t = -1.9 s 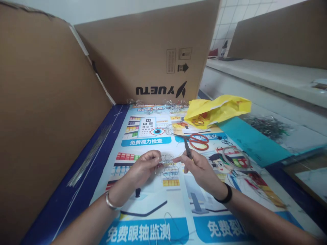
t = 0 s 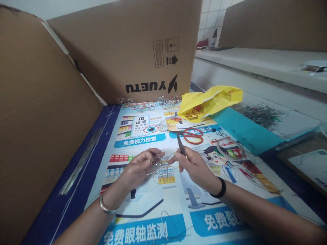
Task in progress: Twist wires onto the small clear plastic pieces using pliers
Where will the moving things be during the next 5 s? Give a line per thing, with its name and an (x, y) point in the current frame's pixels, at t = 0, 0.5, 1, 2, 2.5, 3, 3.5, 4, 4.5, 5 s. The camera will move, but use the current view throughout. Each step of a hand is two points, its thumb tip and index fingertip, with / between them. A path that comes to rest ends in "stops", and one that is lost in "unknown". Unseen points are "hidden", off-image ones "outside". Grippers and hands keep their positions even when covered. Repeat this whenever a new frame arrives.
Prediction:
yellow-handled pliers: (182, 148) (183, 148) (183, 148) (181, 149) (181, 148) (183, 147) (182, 146) (182, 146) (175, 153) (174, 155)
right hand: (175, 153)/(176, 160) (177, 153)/(175, 161) (177, 152)/(176, 159) (175, 153)/(176, 161) (175, 153)/(176, 159) (176, 152)/(176, 158) (175, 150)/(176, 156) (176, 148)/(178, 156) (170, 159)/(170, 162) (170, 164)/(171, 165)

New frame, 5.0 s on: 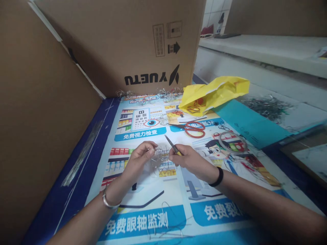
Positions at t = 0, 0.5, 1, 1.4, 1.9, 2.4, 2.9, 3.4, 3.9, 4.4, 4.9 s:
left hand: (154, 150)/(153, 154) (160, 156)/(159, 160) (161, 159)/(158, 146) (152, 156)/(158, 137) (159, 155)/(157, 142) (148, 153)/(154, 139) (144, 154)/(154, 141) (147, 155)/(152, 146) (149, 155)/(153, 150) (149, 155)/(153, 152) (150, 155)/(154, 153)
right hand: (171, 158)/(172, 158) (171, 162)/(170, 158) (168, 161)/(164, 151) (167, 160)/(163, 148) (167, 159)/(165, 149) (168, 160)/(165, 150) (169, 155)/(167, 149) stops

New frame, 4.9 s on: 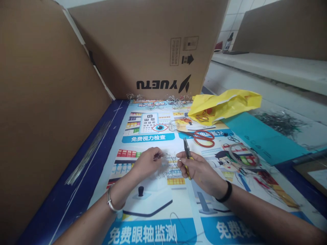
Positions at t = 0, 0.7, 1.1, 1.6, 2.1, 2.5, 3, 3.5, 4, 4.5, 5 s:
yellow-handled pliers: (187, 151) (187, 151) (186, 153) (185, 153) (185, 153) (182, 157) (181, 157) (182, 157) stops
twisted silver wire piece: (168, 163) (168, 164) (170, 165) (171, 166) (170, 166) (171, 168) (170, 168) (170, 167) (172, 169) (172, 168) (170, 172)
left hand: (159, 160)/(163, 159) (160, 160)/(162, 159) (160, 161)/(163, 160) (162, 161)/(163, 160) (162, 161)/(164, 161) (162, 164)/(166, 164) (165, 165)/(167, 167) (165, 165)/(168, 166) (166, 165)/(167, 167) (168, 167)/(170, 163) (161, 171)/(157, 160)
right hand: (182, 159)/(180, 157) (183, 160)/(181, 157) (181, 162)/(177, 157) (181, 163)/(176, 158) (180, 162)/(176, 157) (180, 169)/(171, 156) (179, 169)/(172, 160) stops

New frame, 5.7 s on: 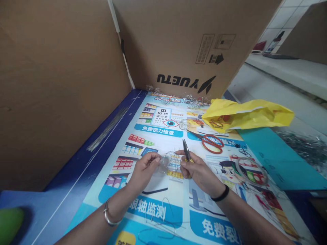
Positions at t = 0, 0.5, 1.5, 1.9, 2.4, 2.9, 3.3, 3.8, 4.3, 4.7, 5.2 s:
left hand: (159, 159)/(161, 160) (158, 159)/(160, 159) (160, 160)/(162, 159) (162, 162)/(164, 155) (162, 165)/(165, 155) (162, 166)/(165, 156) (162, 166)/(166, 156) (161, 168)/(166, 157) (164, 168)/(167, 158) (162, 165)/(165, 158) (162, 165)/(164, 157)

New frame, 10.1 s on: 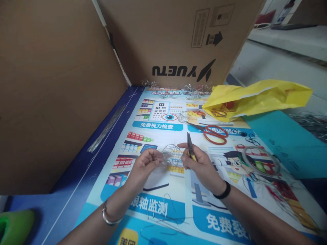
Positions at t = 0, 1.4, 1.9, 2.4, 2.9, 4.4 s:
left hand: (160, 160)/(160, 156) (160, 160)/(155, 153) (160, 160)/(156, 152) (167, 171)/(160, 147) (165, 170)/(161, 150) (164, 168)/(162, 150)

